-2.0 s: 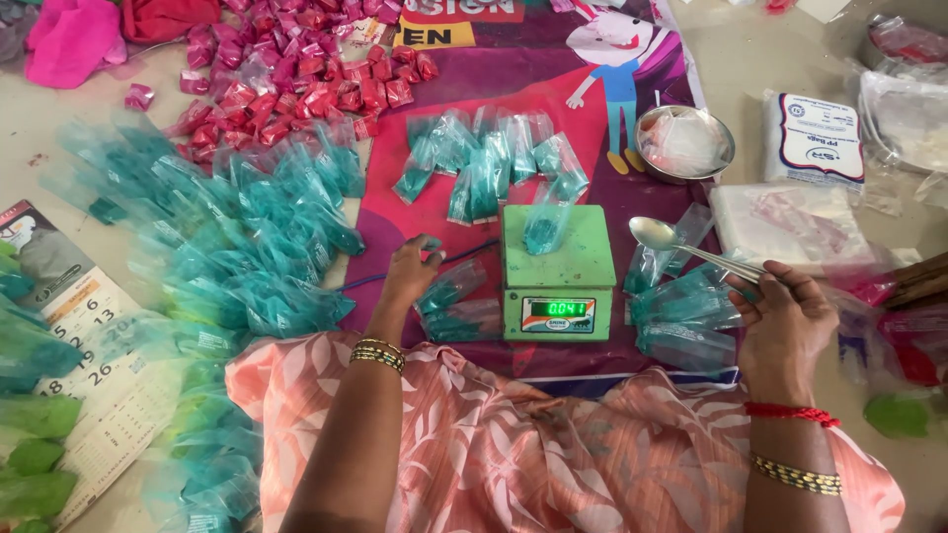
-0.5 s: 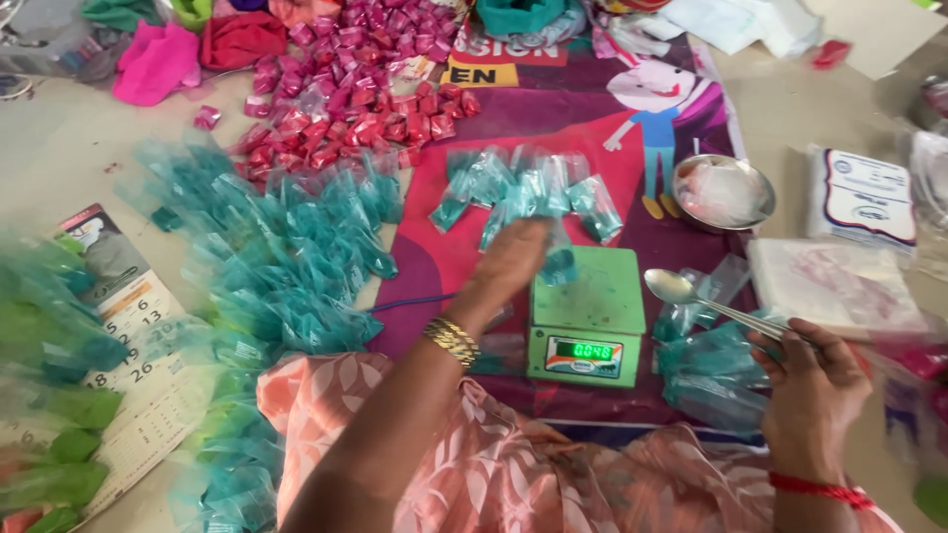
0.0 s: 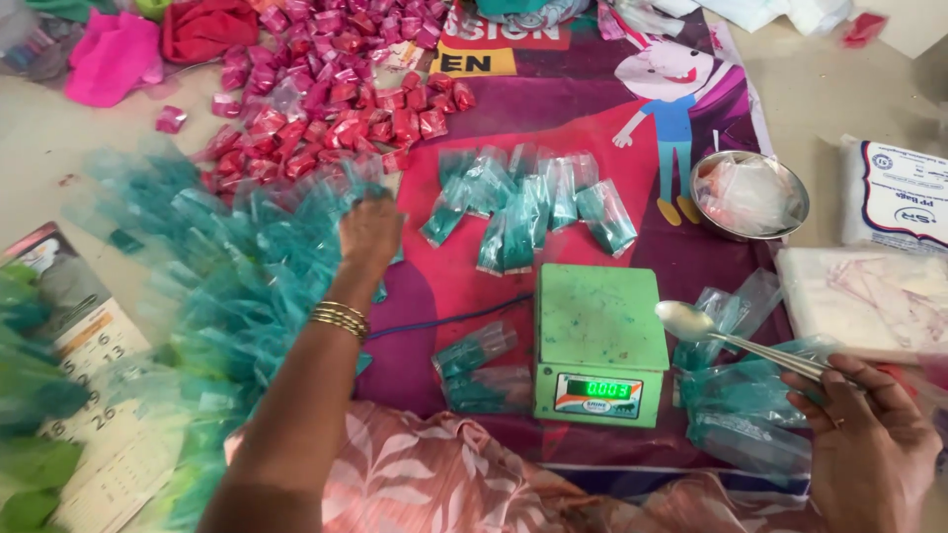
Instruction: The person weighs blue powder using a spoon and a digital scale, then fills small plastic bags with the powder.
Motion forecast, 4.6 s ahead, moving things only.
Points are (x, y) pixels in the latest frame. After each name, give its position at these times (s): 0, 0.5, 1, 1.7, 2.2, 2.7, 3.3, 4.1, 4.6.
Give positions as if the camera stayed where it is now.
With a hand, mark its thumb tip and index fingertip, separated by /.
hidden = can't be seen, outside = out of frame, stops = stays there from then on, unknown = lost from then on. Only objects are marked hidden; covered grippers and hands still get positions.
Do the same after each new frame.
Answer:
metal spoon: (745, 345) (740, 331) (743, 326) (745, 320) (755, 318) (764, 326) (647, 365) (523, 349) (532, 352)
small bag of blue powder: (388, 241) (383, 217) stops
small bag of blue powder: (486, 182) (491, 179) (466, 246) (585, 278) (602, 298) stops
open bag of blue powder: (474, 349) (474, 349) (474, 349) (474, 349) (474, 349) (474, 349) (482, 316) (502, 328) (503, 329)
left hand: (405, 214)/(390, 206) (490, 164)/(484, 153) (461, 236)/(458, 227) (576, 238)/(569, 238) (503, 251)/(501, 246) (440, 307)/(445, 302) (458, 313)/(456, 307) (468, 314)/(467, 313) (472, 316)/(469, 317)
right hand: (837, 380)/(832, 368) (836, 360)/(829, 353) (831, 361)/(833, 355) (825, 348)/(824, 337) (841, 350)/(836, 339) (842, 353)/(843, 342) (717, 383)/(712, 371) (549, 355)/(543, 339) (554, 354)/(545, 343)

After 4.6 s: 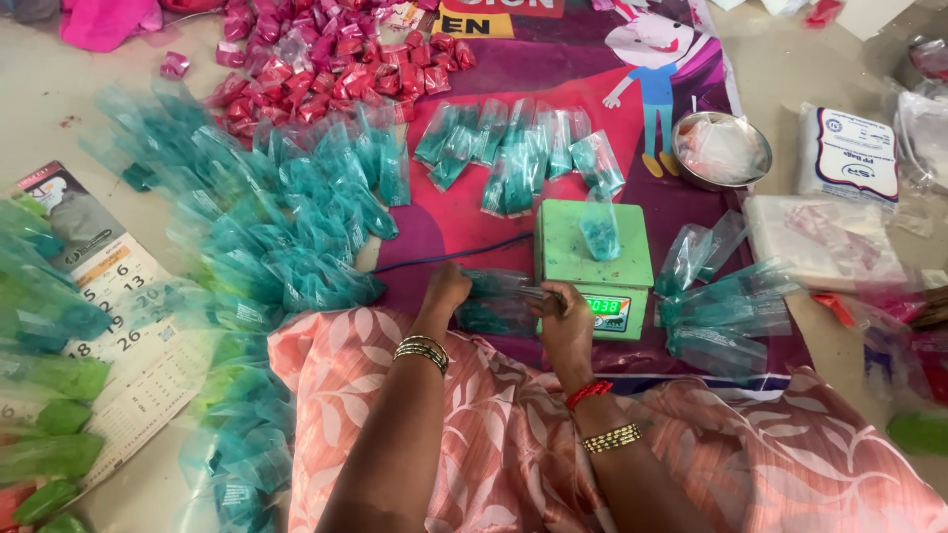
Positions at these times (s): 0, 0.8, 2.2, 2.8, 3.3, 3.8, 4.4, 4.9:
metal spoon: (529, 293) (608, 289) (675, 239) (684, 241) (687, 242) (684, 242) (703, 226) (715, 222)
small bag of blue powder: (598, 230) (598, 230) (613, 245) (640, 247) (644, 246) (634, 245) (597, 237) (597, 237)
left hand: (463, 276)/(460, 278) (460, 266)/(455, 264) (597, 223)/(592, 205) (610, 226)/(621, 194) (606, 228)/(613, 209) (596, 224)/(600, 197) (556, 218)/(554, 202) (524, 220)/(517, 214)
right hand: (548, 294)/(540, 286) (667, 319)/(664, 308) (717, 259)/(708, 248) (714, 264)/(710, 251) (711, 262)/(712, 250) (710, 262)/(707, 250) (748, 254)/(742, 247) (762, 257)/(759, 250)

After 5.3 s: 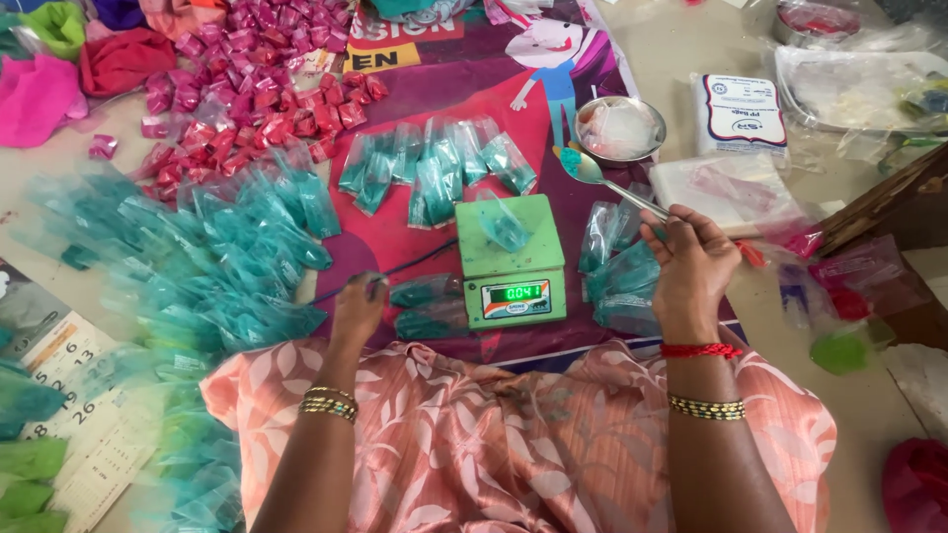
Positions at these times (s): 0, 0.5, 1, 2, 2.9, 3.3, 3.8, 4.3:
metal spoon: (622, 191) (626, 199) (612, 215) (618, 223) (626, 227) (625, 228) (630, 226) (628, 216)
small bag of blue powder: (504, 225) (504, 225) (444, 226) (336, 228) stops
small bag of blue powder: (419, 203) (419, 203) (419, 203) (450, 234) (429, 252) (396, 240) (405, 237) (518, 228)
left hand: (382, 279)/(378, 277) (498, 225)/(480, 209) (433, 215)/(428, 215) (445, 205)/(423, 178) (417, 242)/(421, 217) (383, 222)/(376, 200) (401, 234)/(403, 210) (508, 224)/(514, 188)
right hand: (674, 217)/(671, 211) (677, 221)/(673, 216) (666, 239)/(665, 231) (670, 243)/(668, 235) (681, 249)/(677, 241) (678, 248)/(676, 240) (682, 245)/(679, 236) (679, 237)/(675, 230)

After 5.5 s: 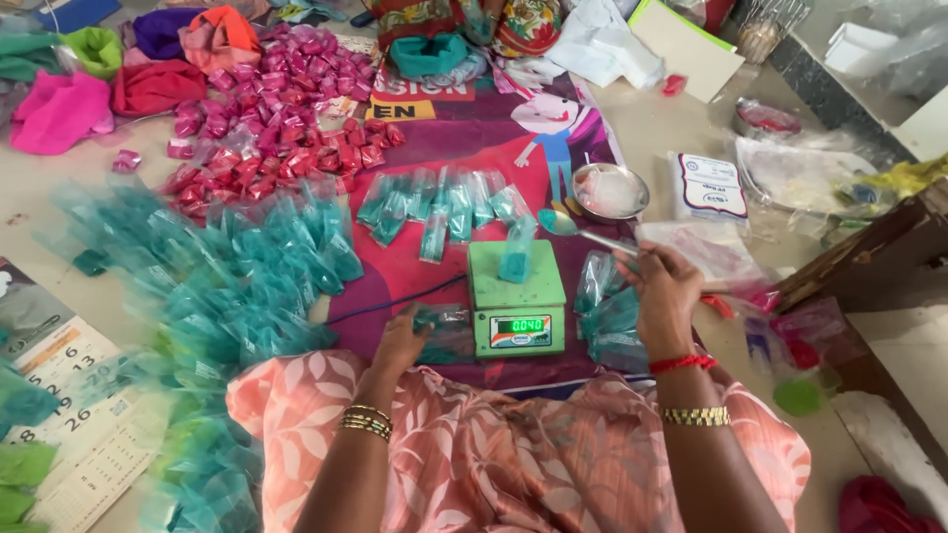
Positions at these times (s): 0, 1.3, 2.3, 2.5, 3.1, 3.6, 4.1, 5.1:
metal spoon: (598, 238) (531, 217) (652, 242) (658, 237) (644, 243) (647, 248) (652, 254) (555, 239)
left hand: (431, 324)/(422, 307) (435, 317)/(427, 301) (416, 327)/(408, 311) (417, 326)/(409, 311) (433, 312)/(425, 298) (536, 216)/(517, 209) (508, 224)/(512, 230) (492, 301)/(479, 271)
right hand: (643, 252)/(638, 246) (542, 223)/(532, 209) (697, 268)/(698, 262) (702, 264)/(703, 259) (687, 258)/(687, 252) (692, 263)/(691, 256) (694, 268)/(694, 260) (576, 235)/(576, 219)

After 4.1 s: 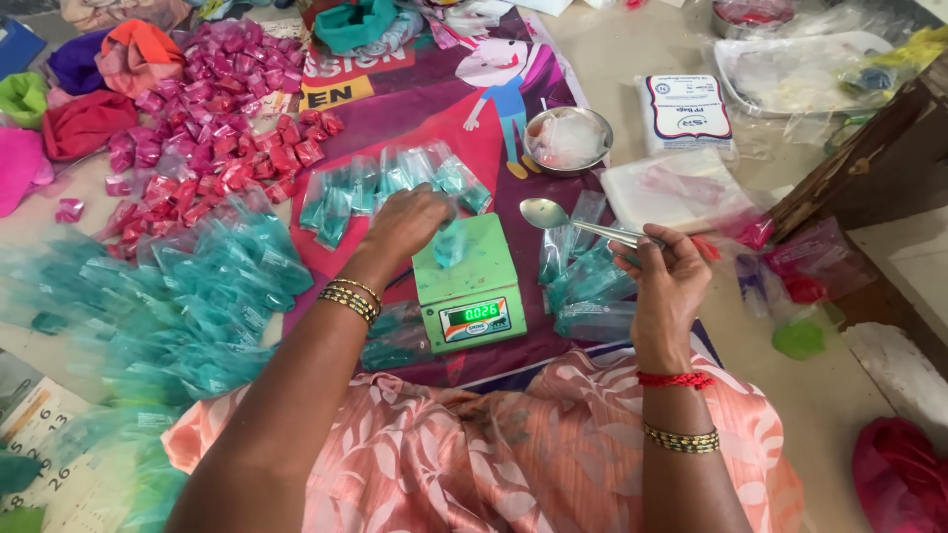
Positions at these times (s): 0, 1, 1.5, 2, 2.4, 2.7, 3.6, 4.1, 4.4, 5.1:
metal spoon: (592, 228) (465, 235) (467, 241) (519, 234) (571, 208) (573, 215) (573, 225) (588, 227) stops
small bag of blue powder: (449, 241) (472, 252) (463, 254) (469, 255) (461, 244) (460, 247) (302, 267) (284, 253) (284, 253) hidden
small bag of blue powder: (335, 216) (335, 216) (335, 216) (335, 216) (335, 216) (335, 216) (335, 216) (335, 216) (335, 216) (374, 252)
left hand: (437, 214)/(445, 220) (441, 299)/(422, 269) (456, 295)/(437, 258) (454, 298)/(435, 260) (429, 289)/(419, 258) (466, 264)/(455, 230) (299, 285)/(298, 268) (315, 310)/(308, 283) (350, 259)/(350, 256) (376, 230)/(372, 215)
right hand: (643, 238)/(644, 227) (486, 226)/(484, 208) (496, 233)/(493, 220) (576, 228)/(573, 220) (632, 220)/(632, 213) (635, 223)/(632, 216) (636, 228)/(637, 218) (654, 236)/(655, 230) (653, 237)/(654, 231) (646, 241)/(642, 233)

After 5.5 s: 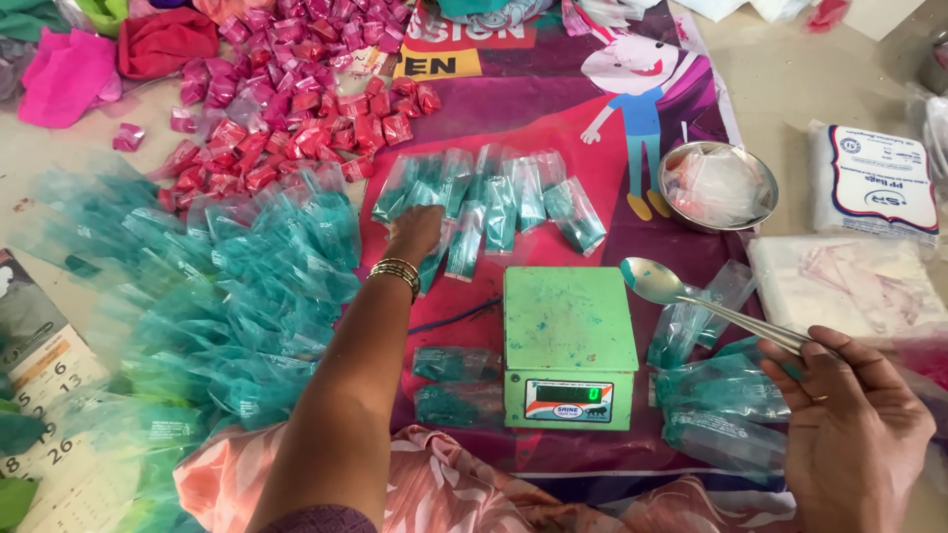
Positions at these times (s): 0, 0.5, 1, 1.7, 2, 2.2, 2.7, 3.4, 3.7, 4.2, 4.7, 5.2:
metal spoon: (717, 309) (714, 315) (717, 315) (720, 326) (729, 329) (732, 328) (739, 327) (771, 333) (775, 328) (752, 328) (732, 328) (678, 315)
small bag of blue powder: (432, 261) (423, 282) (417, 286) (412, 297) (407, 292) (423, 302) (429, 297) (573, 317) (576, 325) (565, 321) stops
open bag of blue powder: (455, 364) (455, 364) (455, 364) (455, 364) (455, 364) (455, 364) (455, 364) (455, 364) (457, 364) (460, 362) (439, 344) (465, 350)
left hand: (431, 217)/(432, 215) (448, 246)/(436, 235) (435, 261)/(425, 242) (420, 293)/(406, 283) (397, 265)/(394, 259) (411, 280)/(409, 279) (415, 287)/(413, 278) (551, 294)/(551, 296) (569, 297)/(553, 273) (498, 403)/(494, 355) (450, 365)/(453, 348) (447, 342)/(450, 343)
right hand: (815, 357)/(811, 344) (813, 353)/(806, 343) (814, 352)/(806, 344) (816, 364)/(809, 355) (827, 366)/(820, 353) (829, 364)/(823, 354) (828, 361)/(820, 350) (865, 370)/(860, 355) (870, 368)/(868, 354) (845, 362)/(843, 347) (823, 361)/(819, 346) (753, 332)/(749, 318)

